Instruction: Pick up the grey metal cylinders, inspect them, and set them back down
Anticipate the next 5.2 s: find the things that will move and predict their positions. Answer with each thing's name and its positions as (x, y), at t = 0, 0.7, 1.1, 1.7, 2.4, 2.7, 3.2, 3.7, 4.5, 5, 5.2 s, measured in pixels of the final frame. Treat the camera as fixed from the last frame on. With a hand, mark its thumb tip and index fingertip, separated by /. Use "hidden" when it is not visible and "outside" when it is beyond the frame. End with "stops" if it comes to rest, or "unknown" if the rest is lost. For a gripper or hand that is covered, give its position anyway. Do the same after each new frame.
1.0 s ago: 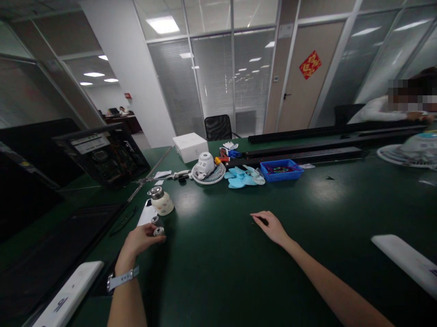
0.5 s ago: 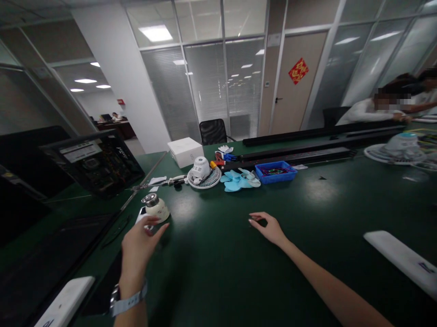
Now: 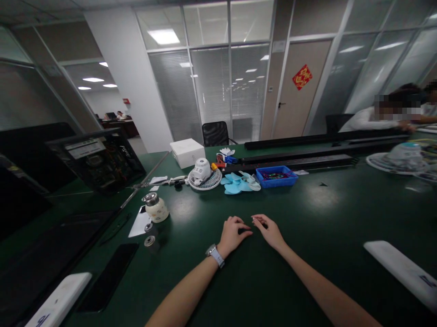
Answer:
grey metal cylinder: (152, 243) (152, 243) (152, 243) (151, 244) (235, 229) (234, 228) (234, 230) (235, 230) (278, 206) (305, 205) (302, 204)
tiny metal nut: hidden (155, 233) (152, 236) hidden hidden hidden (232, 224) (240, 226) (252, 229) stops
left hand: (252, 233)/(250, 227) (152, 236)/(151, 236) (150, 238)/(149, 237) (162, 237)/(143, 234) (242, 236)/(236, 226) (242, 235)/(235, 226) (241, 237)/(235, 229) (209, 222)/(214, 225) (212, 223)/(216, 229) stops
right hand: (254, 219)/(251, 218) (254, 221)/(251, 219) (254, 221)/(252, 218) (255, 220)/(252, 217) (257, 217)/(255, 215) (254, 218)/(252, 217) (234, 224)/(232, 224) (252, 232)/(249, 221) (275, 207)/(278, 203) (296, 200)/(309, 197) (266, 213)/(269, 203)

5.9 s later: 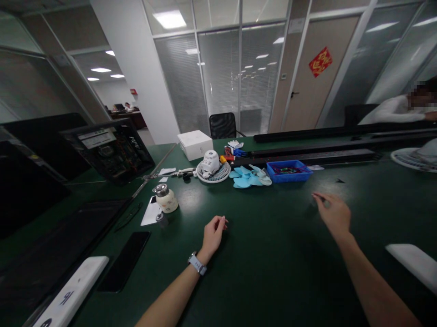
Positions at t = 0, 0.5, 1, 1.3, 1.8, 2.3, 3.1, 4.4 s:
grey metal cylinder: (162, 220) (162, 220) (162, 220) (170, 216) (182, 211) (232, 228) (232, 231) (333, 210)
left hand: (225, 217)/(227, 223) (225, 218)/(228, 223) (214, 215)/(213, 214) (176, 214)/(153, 212) (189, 211)/(184, 210) (238, 236)/(236, 225) (207, 213)/(213, 214) (214, 215)/(217, 216)
right hand: (313, 197)/(311, 194) (322, 196)/(322, 193) (321, 198)/(324, 194) (320, 198)/(332, 189) (318, 198)/(324, 189) (247, 227)/(242, 219) (253, 232)/(249, 227) (325, 208)/(335, 212)

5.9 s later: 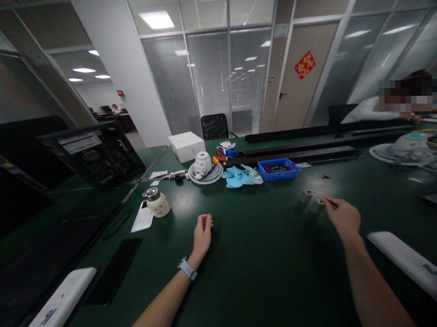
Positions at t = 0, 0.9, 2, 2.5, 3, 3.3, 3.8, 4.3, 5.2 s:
grey metal cylinder: (307, 196) (308, 197) hidden (233, 226) (235, 227) (235, 227) (234, 229) (235, 227) (300, 194)
tiny metal nut: hidden hidden hidden (232, 222) (218, 227) (214, 230) stops
left hand: (210, 216)/(211, 218) (211, 217)/(211, 218) (234, 226)/(237, 222) (231, 221)/(233, 221) (217, 227)/(218, 225) (200, 220)/(204, 214) (191, 226)/(194, 228) (192, 227)/(196, 229) (195, 227)/(199, 229)
right hand: (323, 200)/(324, 199) (303, 197)/(313, 197) (231, 234)/(233, 228) (231, 235)/(230, 227) (234, 233)/(235, 225) (233, 234)/(235, 225) (229, 234)/(228, 218) (234, 235)/(234, 222) (294, 191)/(306, 189)

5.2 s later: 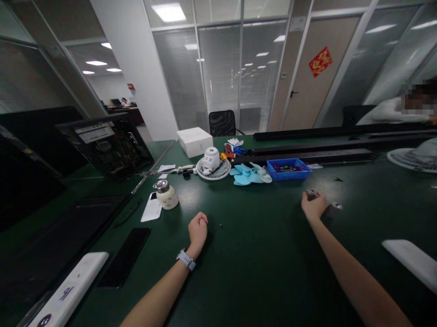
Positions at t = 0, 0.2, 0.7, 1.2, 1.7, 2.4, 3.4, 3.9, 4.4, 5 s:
grey metal cylinder: (335, 209) (335, 209) (335, 209) (335, 209) hidden hidden (243, 223) (240, 221) (241, 220) (297, 206)
tiny metal nut: (221, 224) (221, 224) (248, 203) (274, 183) (311, 190) hidden hidden hidden hidden hidden
left hand: (202, 221)/(206, 223) (202, 221)/(206, 224) (202, 221)/(206, 224) (203, 221)/(207, 224) (203, 221)/(206, 224) (203, 222)/(207, 225) (241, 218)/(243, 217) (228, 226)/(228, 222) (209, 219)/(213, 223) (210, 221)/(214, 225)
right hand: (304, 192)/(317, 191) (280, 194)/(291, 184) (219, 226)/(218, 220) (277, 185)/(274, 184) (312, 190)/(312, 190) unknown

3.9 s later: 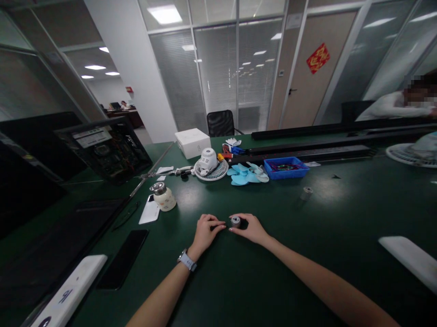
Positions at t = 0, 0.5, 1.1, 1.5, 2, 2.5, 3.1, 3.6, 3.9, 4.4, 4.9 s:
grey metal cylinder: (307, 193) (307, 193) (307, 193) (307, 193) (307, 193) (307, 193) (307, 193) (307, 193) (307, 191) (237, 225) (234, 225)
grey metal cylinder: (235, 222) (236, 220) (293, 205) (318, 205) stops
tiny metal nut: hidden hidden hidden hidden hidden hidden hidden hidden hidden (236, 222) (228, 214)
tiny metal nut: (225, 225) (221, 226) (221, 226) (221, 226) (264, 207) (307, 188) (320, 198) hidden hidden hidden hidden
left hand: (225, 226)/(225, 223) (205, 220)/(210, 224) (207, 222)/(211, 227) (207, 222)/(211, 226) (206, 222)/(211, 226) (207, 222)/(212, 226) (207, 222)/(211, 226) (207, 223)/(211, 226) (207, 223)/(212, 226) (234, 224)/(235, 221) (226, 216)/(227, 215)
right hand: (231, 231)/(230, 218) (234, 227)/(232, 216) (290, 206)/(292, 199) (309, 202)/(324, 197) (219, 231)/(218, 223) (310, 193)/(305, 189) (322, 200)/(318, 197) (304, 191)/(316, 185) (298, 193)/(303, 189) (235, 230)/(231, 215) (232, 235)/(232, 223)

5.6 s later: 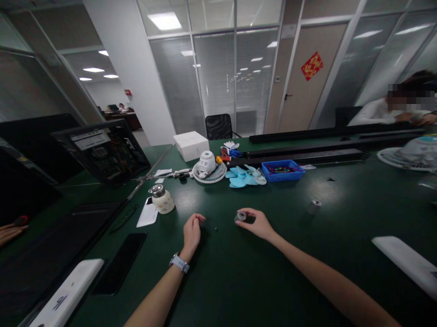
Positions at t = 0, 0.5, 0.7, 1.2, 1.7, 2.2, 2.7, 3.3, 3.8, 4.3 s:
grey metal cylinder: (240, 216) (304, 196) stops
grey metal cylinder: (314, 206) (314, 206) (314, 206) (314, 206) (314, 206) (314, 206) (313, 206) (235, 224) stops
tiny metal nut: (216, 229) (216, 229) (216, 229) (213, 229) (306, 189) (305, 192) hidden hidden hidden hidden
tiny metal nut: hidden hidden hidden hidden hidden hidden hidden hidden (229, 215) (217, 224)
left hand: (197, 218)/(204, 218) (201, 219)/(205, 223) (201, 219)/(205, 224) (201, 219)/(205, 224) (202, 219)/(206, 224) (202, 219)/(206, 225) (203, 219)/(206, 225) (230, 224)/(231, 217) (226, 217)/(228, 215) (213, 222)/(214, 217)
right hand: (241, 220)/(240, 210) (300, 197)/(305, 195) (294, 194)/(302, 187) (214, 232)/(213, 226) (308, 188)/(308, 188) (305, 191)/(309, 193) (306, 210)/(313, 206) (233, 232)/(234, 223) (233, 234)/(233, 222) (233, 235)/(233, 218)

